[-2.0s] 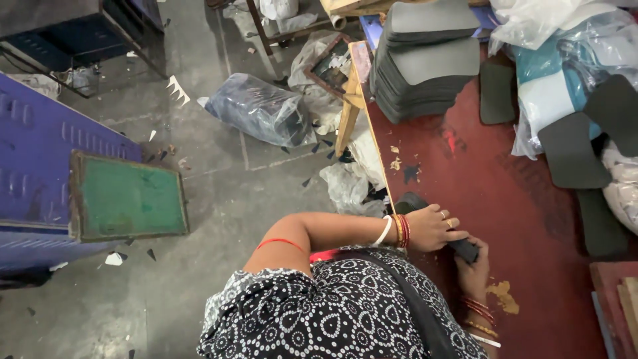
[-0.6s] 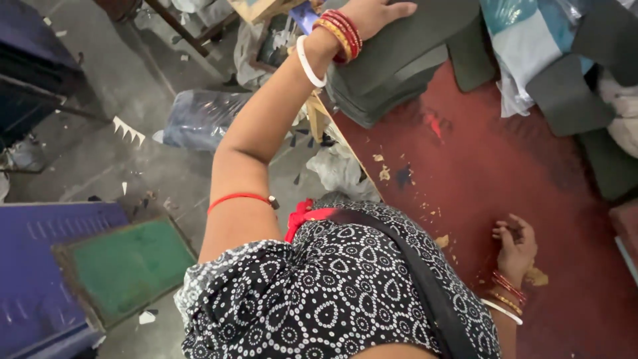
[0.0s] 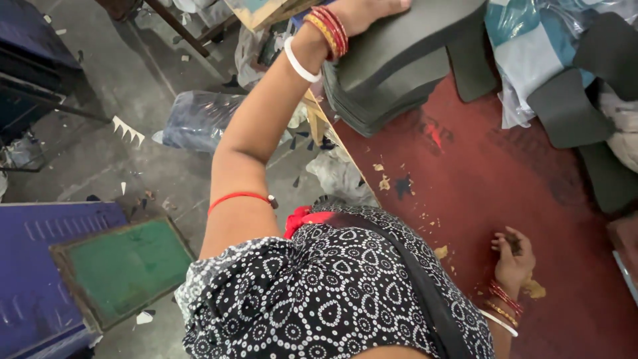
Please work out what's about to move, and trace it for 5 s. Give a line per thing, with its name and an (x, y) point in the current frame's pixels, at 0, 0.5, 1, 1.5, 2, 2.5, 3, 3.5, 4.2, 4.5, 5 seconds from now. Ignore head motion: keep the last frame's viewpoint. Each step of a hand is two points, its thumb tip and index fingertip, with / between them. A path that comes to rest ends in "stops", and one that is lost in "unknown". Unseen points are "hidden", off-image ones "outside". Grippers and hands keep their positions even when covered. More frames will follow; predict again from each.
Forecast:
thick stack of dark grey cut panels: (411, 38) (424, 184) (425, 202) (425, 202) (425, 202) (425, 202) (426, 194) (426, 188) (425, 191) (426, 193) (440, 181)
left hand: (405, 8)/(398, 9) (437, 174)/(427, 165) (400, 192)/(403, 182) (364, 168)/(364, 164) (368, 184)/(371, 180) (400, 181)/(397, 172) (389, 197)/(397, 177) (384, 194)/(393, 172) (374, 194)/(375, 174) (374, 197)/(377, 175) (397, 213)/(396, 158)
right hand: (505, 238)/(509, 227) (509, 178)/(511, 171) (439, 110)/(433, 108) (439, 99)/(430, 91) (547, 209)/(542, 201) (470, 194)/(475, 187) (448, 211)/(458, 193) (444, 214)/(457, 196) (429, 221)/(434, 198) (429, 220)/(437, 201) (461, 209)/(463, 186)

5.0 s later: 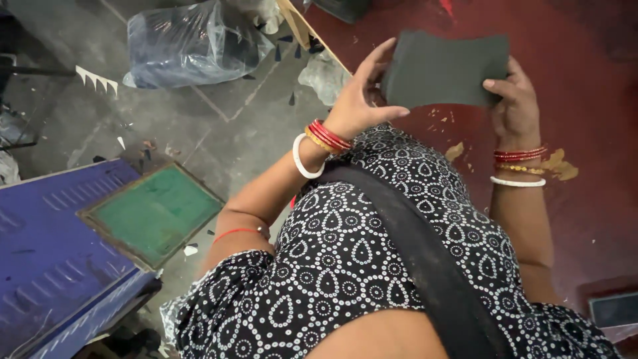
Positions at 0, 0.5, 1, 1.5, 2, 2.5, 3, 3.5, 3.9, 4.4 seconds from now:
thick stack of dark grey cut panels: (447, 70) (440, 71) (361, 92) outside outside (373, 4) (401, 56) (431, 64) (440, 73) (464, 84)
thin bunch of dark grey cut panels: hidden hidden hidden hidden hidden hidden hidden hidden (520, 94) (538, 104)
left hand: (404, 116)/(391, 40) (412, 103)/(406, 39) (396, 77)/outside (293, 43)/(289, 28) (298, 56)/(299, 47) (336, 14)/(394, 28) (407, 35)/(447, 44) (425, 52)/(438, 38) (423, 64)/(438, 45) (433, 72)/(444, 45)
right hand: (489, 84)/(490, 51) (489, 91)/(493, 43) (434, 95)/(436, 54) outside outside outside outside (498, 42)/(509, 45) (561, 92)/(570, 89) (569, 102)/(568, 124)

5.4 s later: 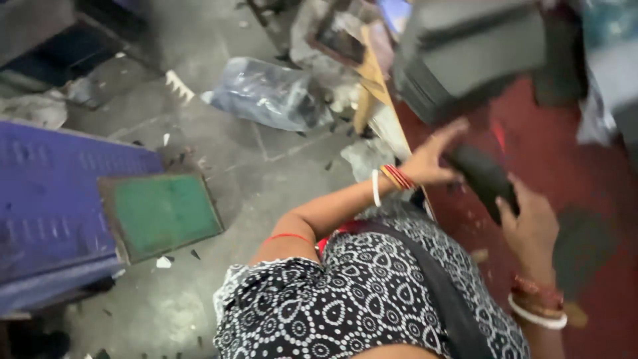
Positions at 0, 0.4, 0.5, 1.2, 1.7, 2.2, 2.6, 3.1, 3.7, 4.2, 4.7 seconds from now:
thick stack of dark grey cut panels: (482, 179) (477, 192) (484, 191) (483, 198) (483, 205) (517, 172) (510, 72) (527, 19) stops
thin bunch of dark grey cut panels: (582, 247) (582, 247) (582, 247) (582, 247) (582, 247) (582, 247) (582, 247) (573, 220) (568, 202) (505, 144) (515, 112)
left hand: (461, 178)/(465, 124) (450, 178)/(462, 158) (454, 180)/(467, 158) (449, 181)/(470, 169) (451, 183)/(471, 173) (524, 142)/(575, 111) (417, 77)/(418, 59) (435, 143)/(439, 134) (437, 183)/(439, 174) (430, 188)/(431, 180) (429, 182)/(432, 175)
right hand: (497, 196)/(511, 172) (506, 221)/(522, 198) (505, 216)/(522, 197) (504, 218)/(515, 197) (503, 225)/(514, 205) (514, 200)/(532, 181) (508, 102)/(505, 94) (530, 127)/(519, 140) (562, 208)/(597, 201) (505, 145)/(533, 121) (527, 116)/(530, 103)

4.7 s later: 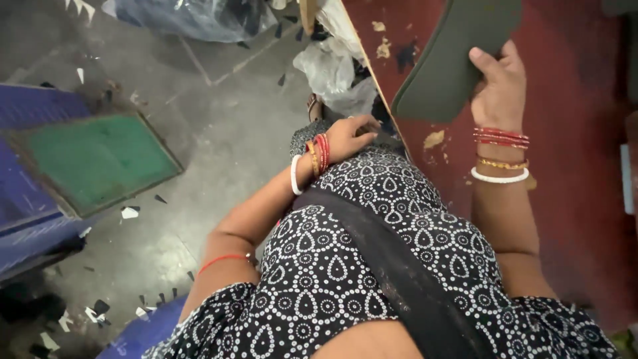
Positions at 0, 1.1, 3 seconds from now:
thin bunch of dark grey cut panels: (457, 55) (335, 88) outside
left hand: (373, 138)/(376, 127) (304, 89)/(307, 79) outside
right hand: (474, 54)/(479, 34) (371, 116)/(376, 93) outside

